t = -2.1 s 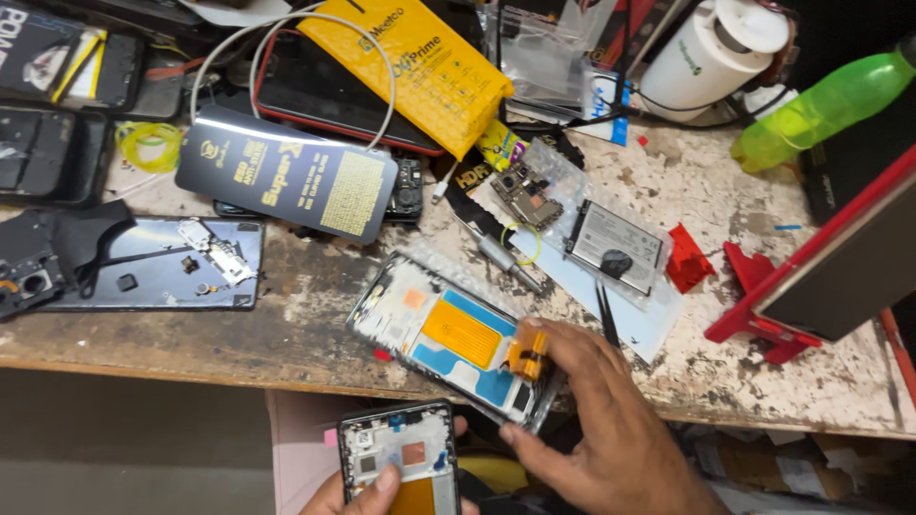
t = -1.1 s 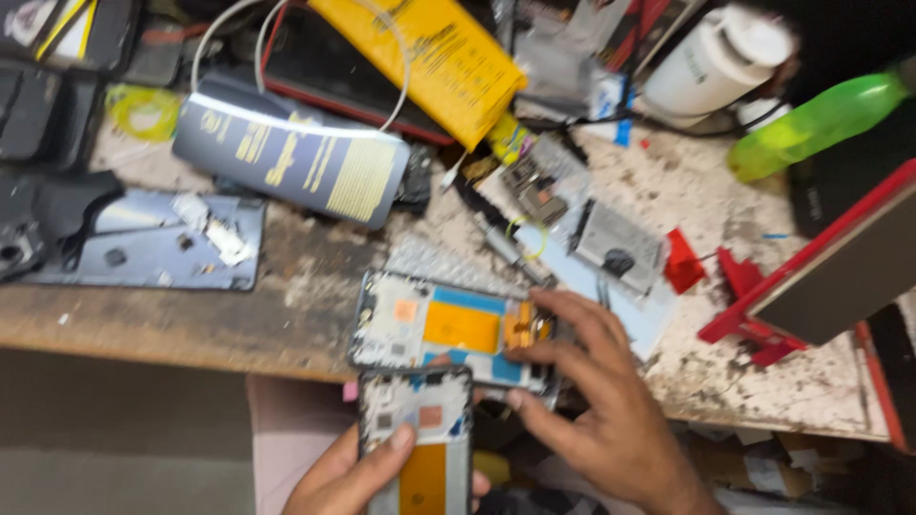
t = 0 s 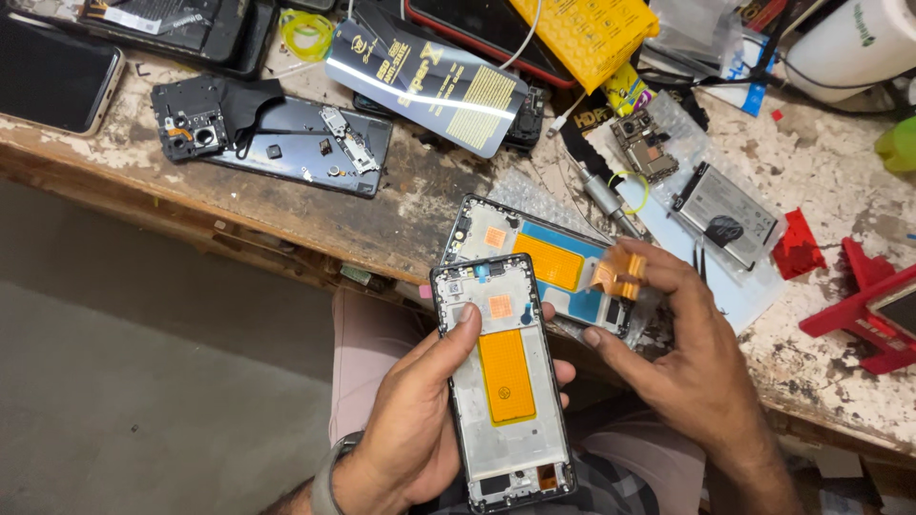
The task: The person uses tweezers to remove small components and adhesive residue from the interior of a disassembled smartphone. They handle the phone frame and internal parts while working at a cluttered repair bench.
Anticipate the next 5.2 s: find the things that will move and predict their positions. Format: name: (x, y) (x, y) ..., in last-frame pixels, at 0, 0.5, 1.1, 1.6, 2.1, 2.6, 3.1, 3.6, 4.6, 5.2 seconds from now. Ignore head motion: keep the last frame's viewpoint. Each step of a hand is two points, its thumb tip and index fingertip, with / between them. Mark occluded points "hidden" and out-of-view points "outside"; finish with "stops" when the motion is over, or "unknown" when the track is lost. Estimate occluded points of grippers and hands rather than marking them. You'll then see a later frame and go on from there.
black phone frame with pink tab: (502, 379) (497, 378) (424, 345) (428, 326) (432, 320) (421, 333) (428, 344) stops
phone frame with blue adhesive and orange flex cable: (542, 267) (540, 266) (549, 266) (561, 264) (565, 273) (545, 252) (549, 250) (547, 254) (532, 248) (537, 249)
bubble wrap sleeve: (551, 255) (549, 255) (558, 258) (569, 257) (569, 268) (544, 257) (548, 256) (545, 260) (529, 251) (530, 249)
left hand: (461, 309)/(534, 314) (458, 312)/(531, 312) (394, 301)/(425, 294) (405, 277)/(434, 277) (412, 271)/(441, 270) (395, 283)/(423, 250) (421, 294)/(426, 245) (427, 297)/(435, 249) (424, 309)/(459, 260) (421, 307)/(462, 259)
right hand: (591, 336)/(630, 274) (586, 345)/(634, 277) (591, 362)/(660, 263) (601, 359)/(667, 275) (606, 363)/(666, 272) (622, 335)/(633, 241) (620, 298)/(627, 281) (621, 297)/(625, 275) (541, 320)/(524, 270) (543, 313)/(522, 272)

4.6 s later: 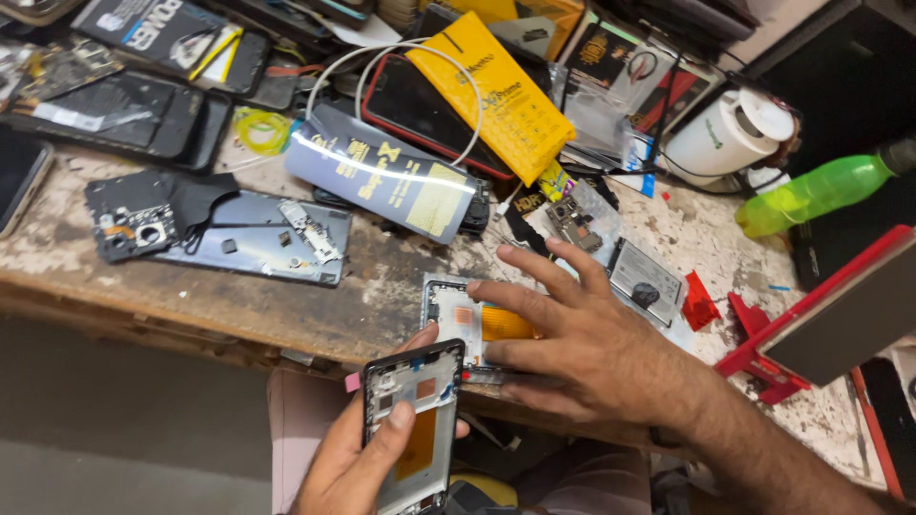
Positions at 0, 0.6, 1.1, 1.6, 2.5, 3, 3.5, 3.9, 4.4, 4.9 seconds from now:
black phone frame with pink tab: (409, 435) (415, 438) (424, 439) stops
left hand: (402, 402)/(426, 346) (403, 402)/(431, 345) (418, 405)/(441, 349) (423, 403)/(439, 343) (423, 403)/(437, 343) (425, 403)/(440, 343) (429, 403)/(442, 343) (425, 407)/(437, 341) (425, 407)/(444, 346) (421, 398)/(445, 345)
right hand: (511, 398)/(493, 353) (512, 390)/(489, 354) (512, 392)/(495, 358) (511, 391)/(499, 355) (508, 387)/(501, 351) (506, 383)/(499, 348) (507, 385)/(511, 356) (505, 387)/(495, 345) (508, 388)/(503, 349) (510, 389)/(507, 354)

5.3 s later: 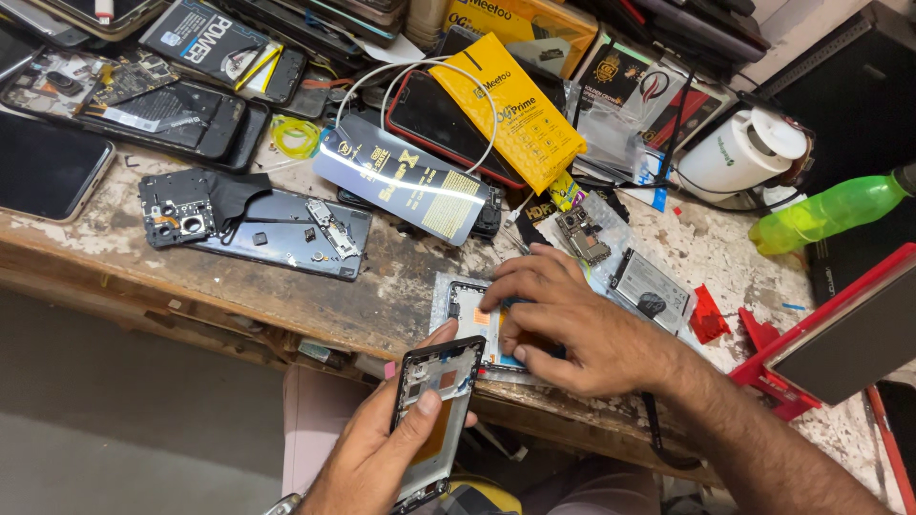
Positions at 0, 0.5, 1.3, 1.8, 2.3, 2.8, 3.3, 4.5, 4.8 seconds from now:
small blue film piece: hidden hidden hidden hidden (564, 370) (573, 375) (581, 370) (606, 370) (617, 365)
right hand: (522, 359)/(518, 349) (522, 367)/(505, 347) (513, 365)/(511, 352) (542, 373)/(535, 368) (577, 363)/(567, 366) (597, 359)/(594, 361) (612, 362)/(623, 364) (627, 363)/(643, 364) (633, 362)/(652, 363)

